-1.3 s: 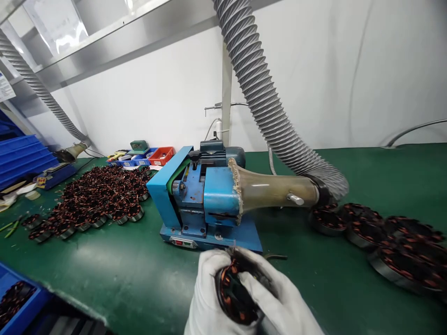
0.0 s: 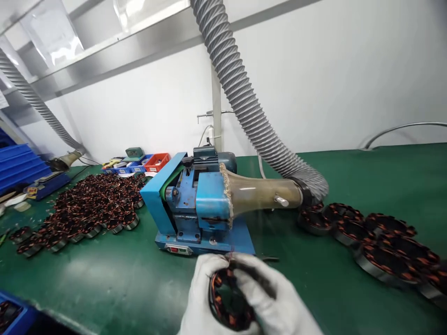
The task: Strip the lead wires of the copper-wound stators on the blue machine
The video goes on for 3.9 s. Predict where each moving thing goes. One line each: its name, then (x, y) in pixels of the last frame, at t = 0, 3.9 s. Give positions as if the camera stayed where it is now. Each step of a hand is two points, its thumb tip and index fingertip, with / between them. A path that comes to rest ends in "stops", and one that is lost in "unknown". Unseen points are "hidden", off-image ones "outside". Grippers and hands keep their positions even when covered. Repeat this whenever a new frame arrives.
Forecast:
copper-wound stator ring: (230, 299) (247, 324)
right hand: (237, 258)/(229, 253) (262, 250)/(253, 244)

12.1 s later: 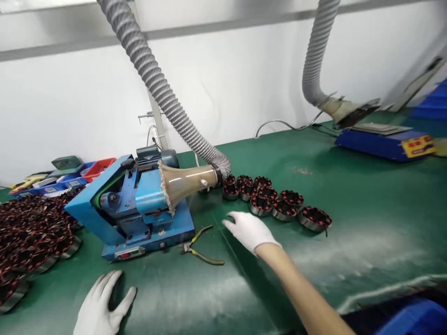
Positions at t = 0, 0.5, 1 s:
copper-wound stator ring: (230, 191) (225, 205) (155, 309)
left hand: (129, 291)/(120, 272) (133, 284)/(123, 270) outside/(144, 272)
right hand: (221, 219)/(226, 217) (222, 208)/(228, 210) (179, 311)/(169, 310)

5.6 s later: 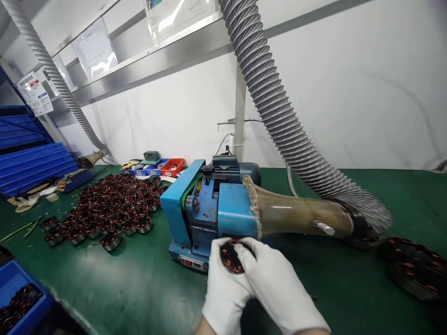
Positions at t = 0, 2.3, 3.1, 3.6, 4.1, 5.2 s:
copper-wound stator ring: (235, 256) outside (242, 291) (239, 262) (245, 294) (236, 271)

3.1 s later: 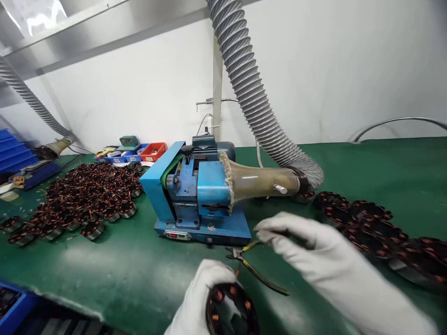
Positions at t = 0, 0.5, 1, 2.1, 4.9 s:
copper-wound stator ring: (219, 246) (217, 225) (221, 248) (214, 233) (230, 278)
right hand: (254, 236)/(249, 239) (215, 217)/(208, 215) (219, 233)/(212, 227) (214, 223)/(207, 222) (246, 235)/(239, 231)

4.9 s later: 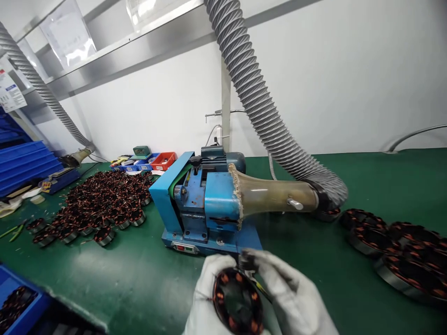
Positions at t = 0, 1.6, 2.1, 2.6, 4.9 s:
copper-wound stator ring: (237, 301) hidden (242, 321) (226, 266) (228, 264)

